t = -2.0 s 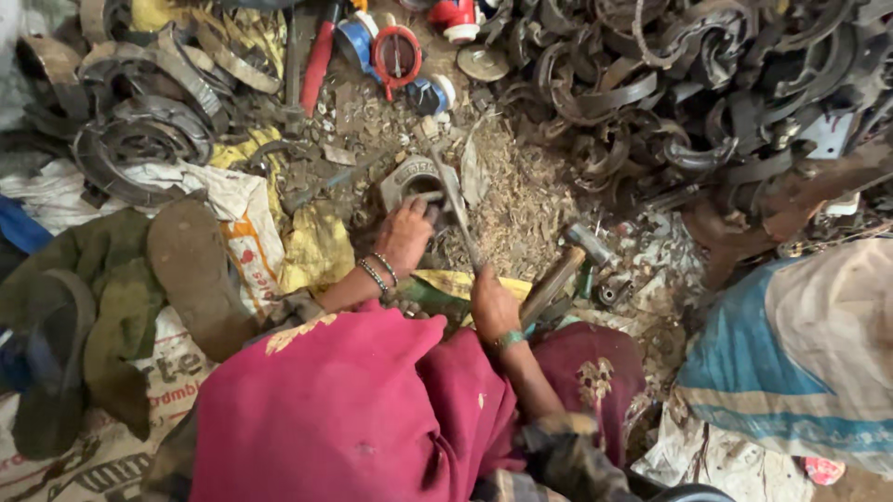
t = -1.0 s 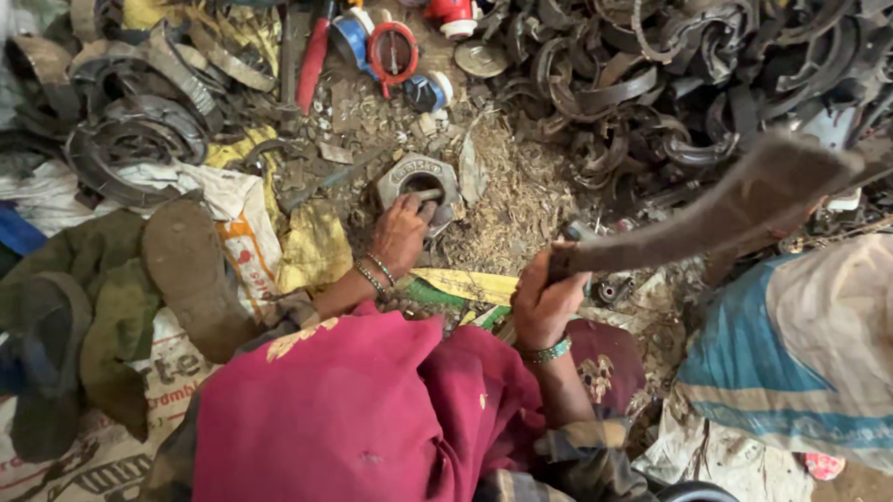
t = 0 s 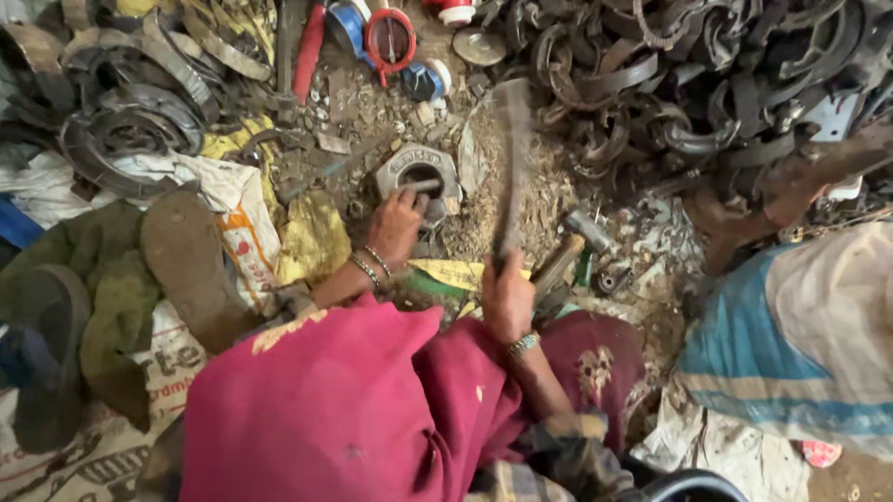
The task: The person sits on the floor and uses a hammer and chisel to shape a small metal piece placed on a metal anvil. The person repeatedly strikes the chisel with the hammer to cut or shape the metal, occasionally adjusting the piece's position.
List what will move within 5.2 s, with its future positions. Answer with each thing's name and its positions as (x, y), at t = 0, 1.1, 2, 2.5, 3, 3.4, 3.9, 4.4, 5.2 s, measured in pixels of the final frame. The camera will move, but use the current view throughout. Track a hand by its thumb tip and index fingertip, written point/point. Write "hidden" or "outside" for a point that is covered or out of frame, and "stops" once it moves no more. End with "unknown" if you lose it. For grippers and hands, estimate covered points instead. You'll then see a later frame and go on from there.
large curved cleaver blade: (513, 188) (562, 270) (611, 251) (616, 217) (529, 196) (510, 198) (485, 196) (485, 212) (496, 235)
small curved metal piece: (438, 209) (438, 214) (439, 215) (440, 214) (441, 211) (440, 212) (438, 210) (437, 213) (436, 177)
left hand: (416, 222)/(423, 201) (412, 224)/(420, 206) (414, 220)/(420, 205) (416, 224)/(419, 203) (413, 225)/(417, 208) (409, 223)/(416, 204) (410, 222)/(416, 201) (412, 223)/(416, 202) (445, 201)/(435, 165)
right hand: (492, 273)/(506, 265) (486, 282)/(497, 289) (510, 274)/(519, 271) (517, 269)/(527, 269) (488, 277)/(503, 274) (491, 272)/(509, 259) (484, 269)/(495, 258) (481, 277)/(492, 270) (482, 287)/(496, 284)

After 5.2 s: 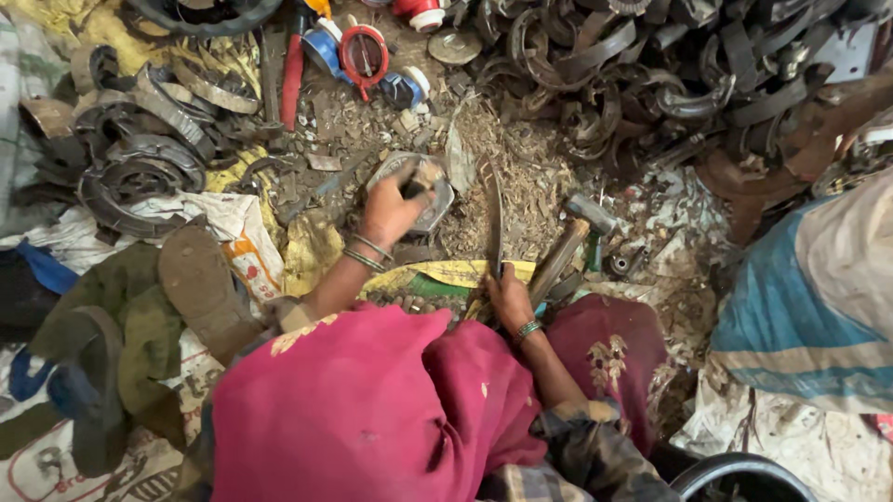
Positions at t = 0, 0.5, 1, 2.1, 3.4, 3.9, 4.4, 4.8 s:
large curved cleaver blade: (497, 226) (495, 227) (497, 226) (459, 217) (518, 190) (470, 222) (486, 207) (546, 202)
small curved metal piece: (421, 176) (414, 213) (421, 221) (429, 219) (423, 221) (427, 225) (422, 216) (424, 216)
left hand: (433, 198)/(420, 164) (415, 194)/(410, 190) (428, 207)/(413, 202) (432, 221)/(435, 224) (427, 224)/(414, 217) stops
right hand: (489, 280)/(504, 275) (491, 279)/(505, 272) (494, 275)/(506, 269) (472, 294)/(480, 267) (497, 268)/(508, 266) (475, 277)/(488, 273) (489, 268)/(500, 264) (495, 286)/(495, 280)

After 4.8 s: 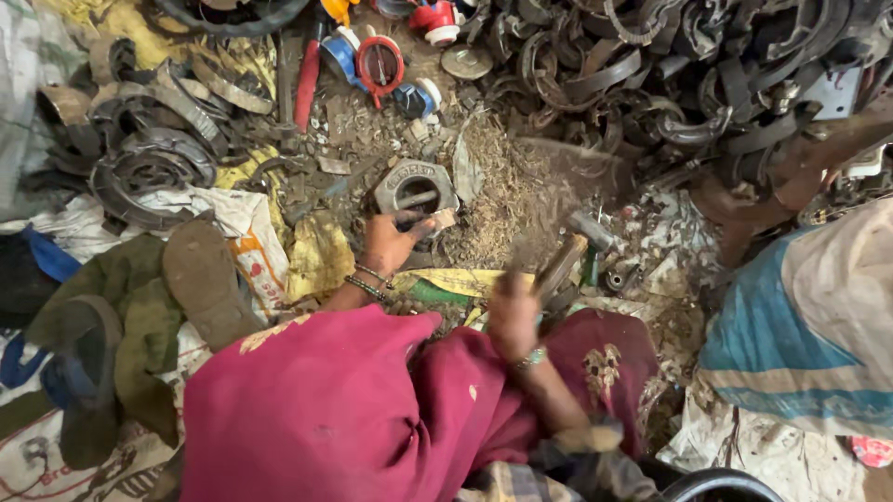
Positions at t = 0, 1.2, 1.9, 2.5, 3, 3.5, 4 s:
large curved cleaver blade: (547, 212) (453, 213) (496, 209) (501, 180) (502, 217) (456, 217) (470, 236)
right hand: (493, 291)/(494, 285) (484, 279)/(494, 270) (485, 270)/(498, 268) (491, 273)/(503, 270) (490, 273)/(503, 270) (465, 281)/(477, 278) (475, 283)/(485, 279)

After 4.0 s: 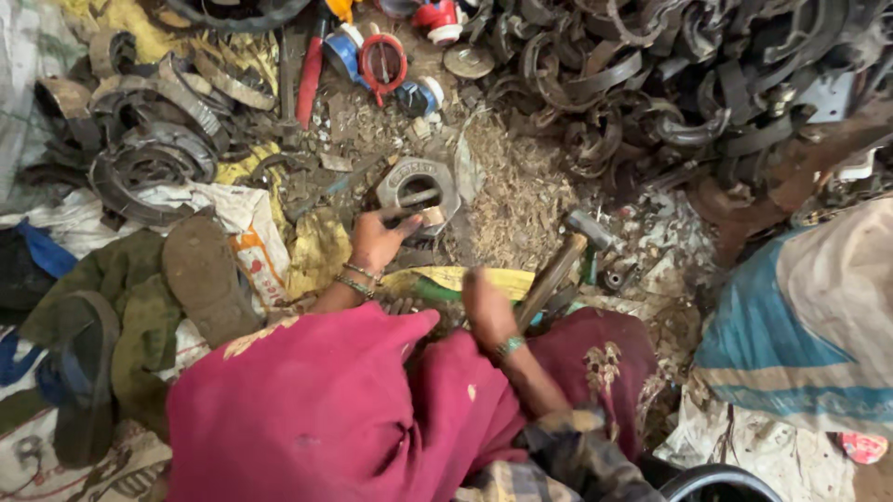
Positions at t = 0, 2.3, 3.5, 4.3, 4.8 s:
large curved cleaver blade: (469, 234) (438, 213) (448, 219) (608, 173) (525, 196)
small curved metal piece: (419, 218) (403, 224) (405, 231) stops
left hand: (417, 222)/(410, 219) (411, 227)/(405, 222) (403, 223)/(400, 217) (398, 226)/(393, 224) (400, 230)/(393, 228)
right hand: (473, 282)/(484, 278) (462, 274)/(475, 267) (452, 276)/(465, 273) (507, 256)/(514, 249) (493, 280)/(503, 269)

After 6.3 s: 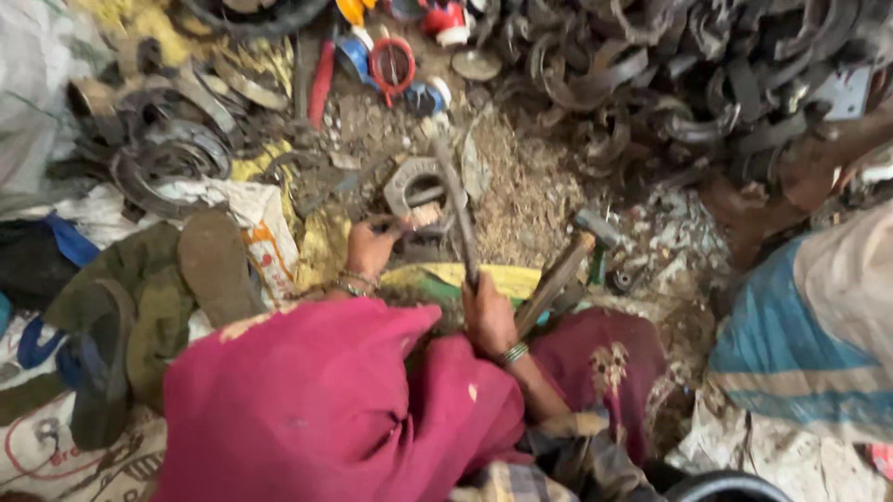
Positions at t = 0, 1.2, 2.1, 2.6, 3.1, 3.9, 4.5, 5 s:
large curved cleaver blade: (459, 212) (495, 214) (484, 238) stops
small curved metal piece: (412, 220) (414, 221) (436, 215) stops
left hand: (403, 219)/(402, 222) (406, 217)/(404, 217) (424, 254)/(423, 231) (407, 316)/(424, 297) (407, 324)/(418, 304) (413, 355)/(416, 332) (430, 338)/(429, 316) (428, 341)/(429, 317)
right hand: (466, 286)/(478, 281) (481, 275)/(494, 275) (485, 274)/(493, 275) (435, 305)/(439, 304) (432, 340)/(438, 345) (543, 194)/(548, 184) (540, 216)/(550, 196) (562, 232)/(567, 221)

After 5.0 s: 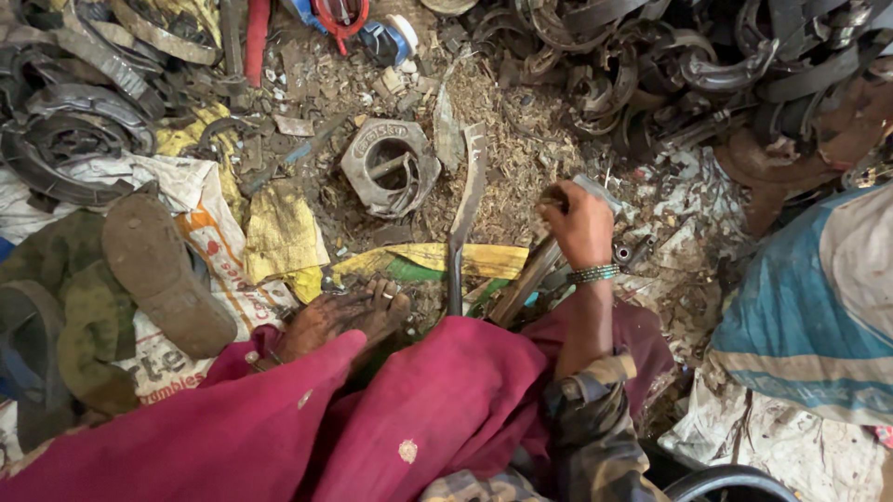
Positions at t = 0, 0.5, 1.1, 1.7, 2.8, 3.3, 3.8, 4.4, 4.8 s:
large curved cleaver blade: (465, 216) (465, 216) (465, 216) (465, 203) (473, 194) (445, 200) (481, 194) (471, 192) (732, 175)
left hand: (412, 316)/(411, 292) (412, 315)/(413, 289) (388, 322)/(392, 290) (414, 208)/(400, 169) (399, 203)/(396, 187) (390, 205)/(389, 204) (391, 205)/(393, 192) (390, 202)/(387, 204) (393, 199)/(386, 202)
right hand: (544, 206)/(550, 192) (543, 203)/(551, 193) (486, 209)/(494, 182) (436, 280)/(464, 259) (450, 273)/(465, 264) (441, 273)/(457, 265) (455, 262)/(472, 253) (462, 259)/(475, 251) (517, 238)/(530, 227)

